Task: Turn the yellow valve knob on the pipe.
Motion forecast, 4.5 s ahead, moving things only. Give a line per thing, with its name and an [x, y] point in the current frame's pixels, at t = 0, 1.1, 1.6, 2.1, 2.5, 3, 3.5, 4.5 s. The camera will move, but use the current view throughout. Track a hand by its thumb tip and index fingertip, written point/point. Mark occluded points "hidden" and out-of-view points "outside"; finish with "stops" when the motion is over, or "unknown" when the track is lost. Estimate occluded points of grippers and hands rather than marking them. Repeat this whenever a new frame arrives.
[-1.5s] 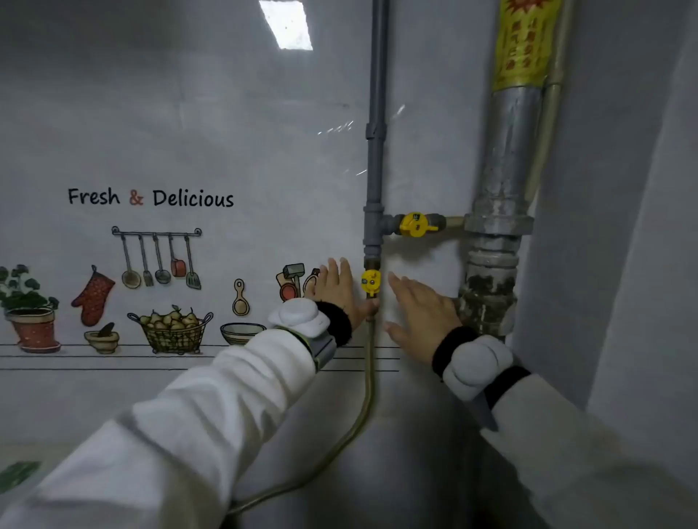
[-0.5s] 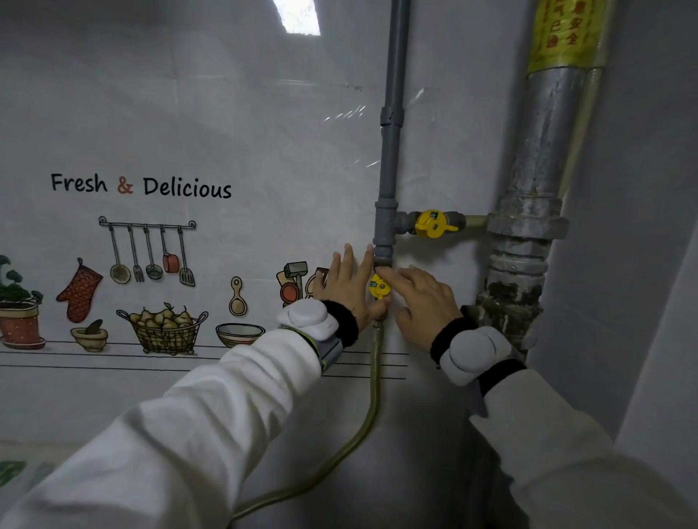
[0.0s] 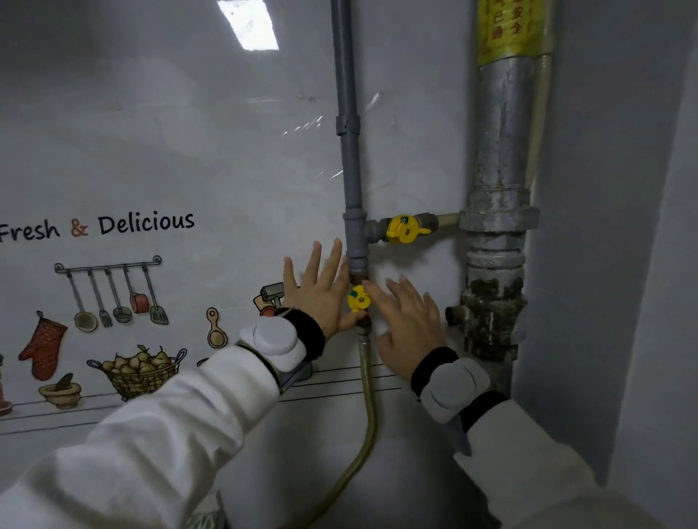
left hand: [363, 308]/[345, 251] [364, 302]/[345, 256] [358, 283]/[349, 229] [416, 242]/[395, 186] [409, 236]/[390, 187] [413, 231]/[391, 189] [401, 234]/[403, 182] [411, 226]/[419, 175]
right hand: [384, 330]/[366, 277] [368, 349]/[373, 285] [379, 343]/[396, 280] [402, 283]/[437, 219] [399, 269]/[425, 211] [401, 272]/[421, 218] [402, 272]/[423, 219] [373, 276]/[413, 236]

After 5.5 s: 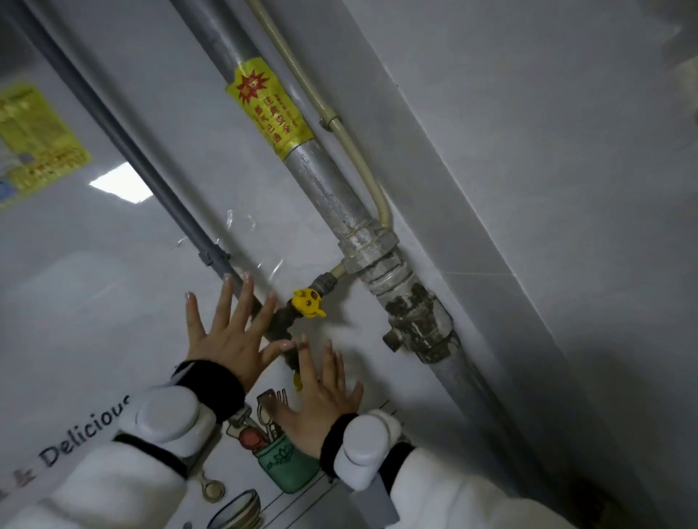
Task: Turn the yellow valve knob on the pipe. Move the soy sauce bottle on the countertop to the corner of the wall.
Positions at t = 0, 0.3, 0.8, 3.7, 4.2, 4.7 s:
left hand: [291, 340]/[275, 285] [227, 400]/[208, 337] outside outside outside outside
right hand: [262, 394]/[301, 331] [204, 447]/[249, 369] outside outside outside outside

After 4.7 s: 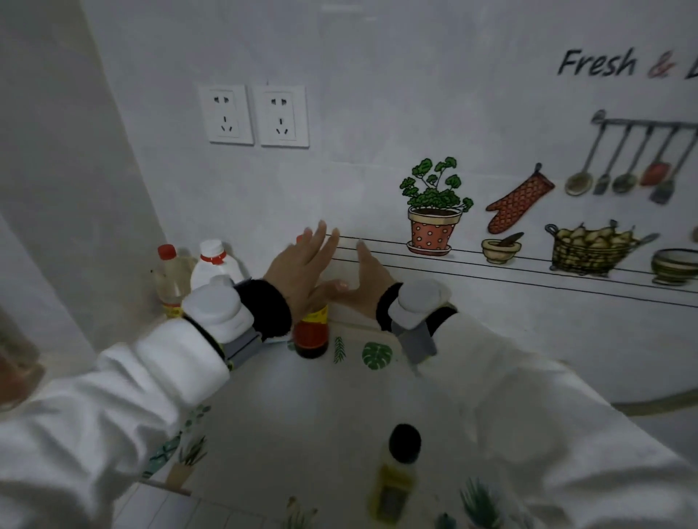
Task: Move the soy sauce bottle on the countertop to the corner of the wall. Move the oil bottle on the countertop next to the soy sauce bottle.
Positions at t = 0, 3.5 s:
left hand: [355, 277]/[334, 230] [384, 303]/[360, 269]
right hand: [319, 289]/[360, 238] [358, 334]/[392, 305]

